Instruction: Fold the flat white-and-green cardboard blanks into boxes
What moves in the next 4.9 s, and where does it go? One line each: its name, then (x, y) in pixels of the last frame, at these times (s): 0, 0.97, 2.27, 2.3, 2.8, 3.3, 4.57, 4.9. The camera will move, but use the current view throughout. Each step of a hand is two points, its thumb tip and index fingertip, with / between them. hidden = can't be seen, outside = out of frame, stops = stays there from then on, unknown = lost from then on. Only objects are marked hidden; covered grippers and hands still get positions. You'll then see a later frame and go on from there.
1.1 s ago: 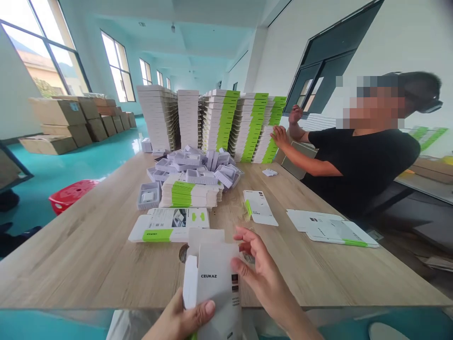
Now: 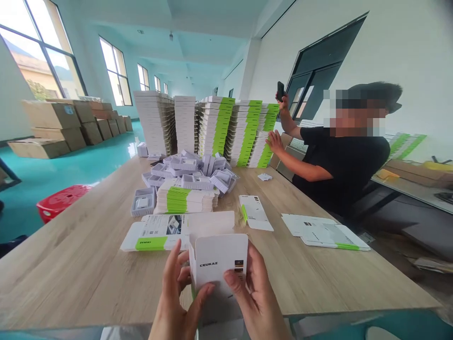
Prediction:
white-and-green cardboard box: (218, 274) (233, 261) (228, 284) (228, 283) (224, 270) (220, 269) (231, 266) (228, 262)
left hand: (200, 279)/(176, 242) (199, 256)/(197, 237) (197, 270)/(213, 271) (197, 270)/(213, 271) (197, 264)/(211, 265) (200, 265)/(195, 246) (232, 238)/(223, 248) (225, 233)/(213, 248)
right hand: (232, 265)/(231, 241) (247, 256)/(235, 242) (224, 261)/(213, 264) (223, 257)/(218, 263) (217, 239)/(234, 251) (213, 241)/(227, 244) (243, 245)/(247, 243) (234, 231)/(243, 248)

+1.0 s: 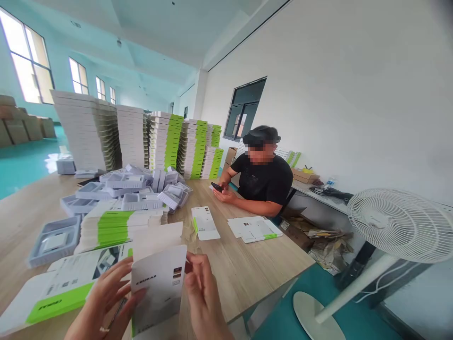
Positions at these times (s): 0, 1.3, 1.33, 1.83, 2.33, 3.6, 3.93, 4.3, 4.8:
white-and-green cardboard box: (159, 286) (159, 302) (159, 301) (158, 292) (157, 294) (166, 288) (163, 287) (167, 283) (164, 283)
left hand: (134, 292)/(132, 268) (129, 313)/(148, 305) (129, 312)/(148, 305) (129, 305)/(146, 299) (135, 304)/(126, 281) (172, 257)/(164, 272) (166, 254)/(153, 276) (170, 253)/(165, 272) (147, 255)/(151, 266)
right hand: (186, 273)/(178, 260) (155, 288)/(146, 296) (154, 285)/(151, 293) (156, 264)/(172, 273) (153, 267)/(169, 266) (186, 261)/(190, 258) (176, 249)/(185, 265) (175, 256)/(173, 255) (176, 239)/(173, 259)

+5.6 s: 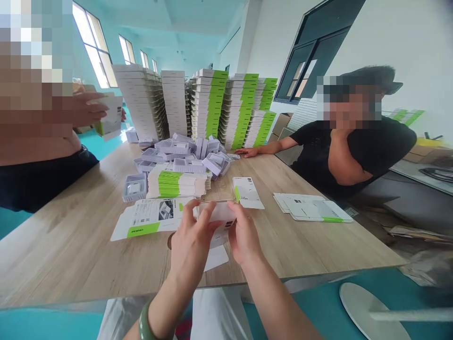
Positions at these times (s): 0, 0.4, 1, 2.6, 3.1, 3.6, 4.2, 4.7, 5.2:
white-and-green cardboard box: (218, 230) (218, 228) (215, 228) (213, 229) (210, 228) (204, 225) (267, 192) (261, 183) (263, 186)
white-and-green cardboard box: (152, 217) (152, 217) (152, 217) (152, 217) (152, 217) (152, 217) (154, 218) (171, 232) (186, 247)
left hand: (210, 218)/(212, 203) (207, 217)/(211, 208) (200, 207)/(201, 205) (197, 215)/(206, 217) (186, 219)/(201, 216) (182, 212)/(195, 214) (149, 229)/(159, 214) (159, 244)/(175, 227) (177, 249)/(210, 247)
right hand: (229, 201)/(229, 211) (226, 203)/(229, 205) (223, 202)/(226, 203) (226, 214)/(225, 220) (228, 208)/(218, 215) (223, 229)/(220, 223) (257, 194)/(262, 187) (238, 194)/(242, 185) (204, 252)/(212, 232)

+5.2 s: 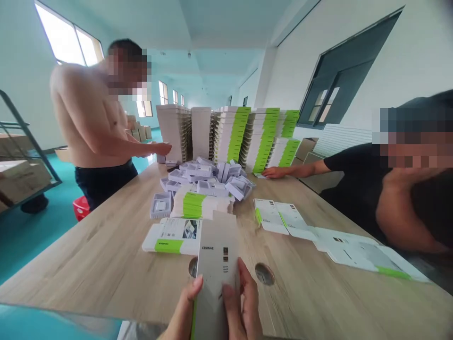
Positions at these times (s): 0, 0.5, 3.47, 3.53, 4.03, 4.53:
white-and-green cardboard box: (215, 276) (219, 332) (239, 262) (240, 263) (240, 261) (242, 264)
left hand: (207, 276)/(238, 282) (199, 337)/outside (215, 252)/(225, 244) (217, 253)/(226, 245) (217, 255)/(229, 249) (220, 258)/(234, 253)
right hand: (230, 286)/(237, 264) (230, 278)/(232, 263) (269, 218)/(258, 207) (268, 219)/(257, 206) (254, 213)/(241, 223) unknown

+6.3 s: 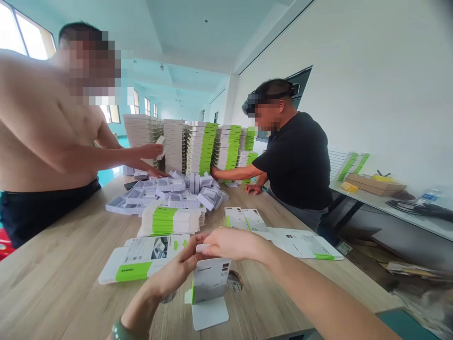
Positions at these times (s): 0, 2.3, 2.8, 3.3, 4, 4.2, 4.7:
white-and-green cardboard box: (211, 280) (214, 247) (216, 255) (218, 264) (214, 277) stops
right hand: (205, 251)/(215, 261) (225, 260)/(218, 251) unknown

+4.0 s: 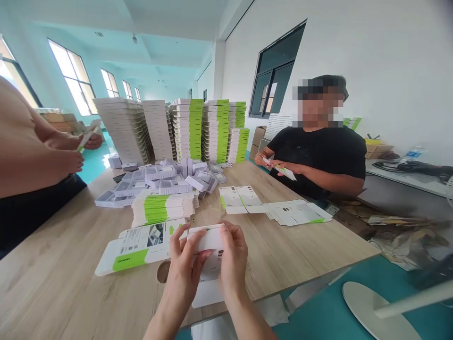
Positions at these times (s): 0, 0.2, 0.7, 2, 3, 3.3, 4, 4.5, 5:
white-and-green cardboard box: (208, 257) (208, 255) (208, 254) (209, 253) (227, 220) (228, 215) (231, 200) stops
white-and-green cardboard box: (140, 247) (140, 247) (140, 247) (140, 247) (140, 247) (142, 247) (180, 277) (188, 299) (195, 296)
left hand: (199, 246)/(204, 233) (204, 245)/(206, 233) (196, 238)/(191, 226) (193, 248)/(198, 242) (188, 244)/(185, 235) (146, 257)/(150, 245) (166, 272)/(185, 272) unknown
right hand: (223, 223)/(219, 229) (223, 227)/(222, 229) (220, 231)/(217, 237) (224, 232)/(218, 239) (241, 217)/(239, 220) unknown

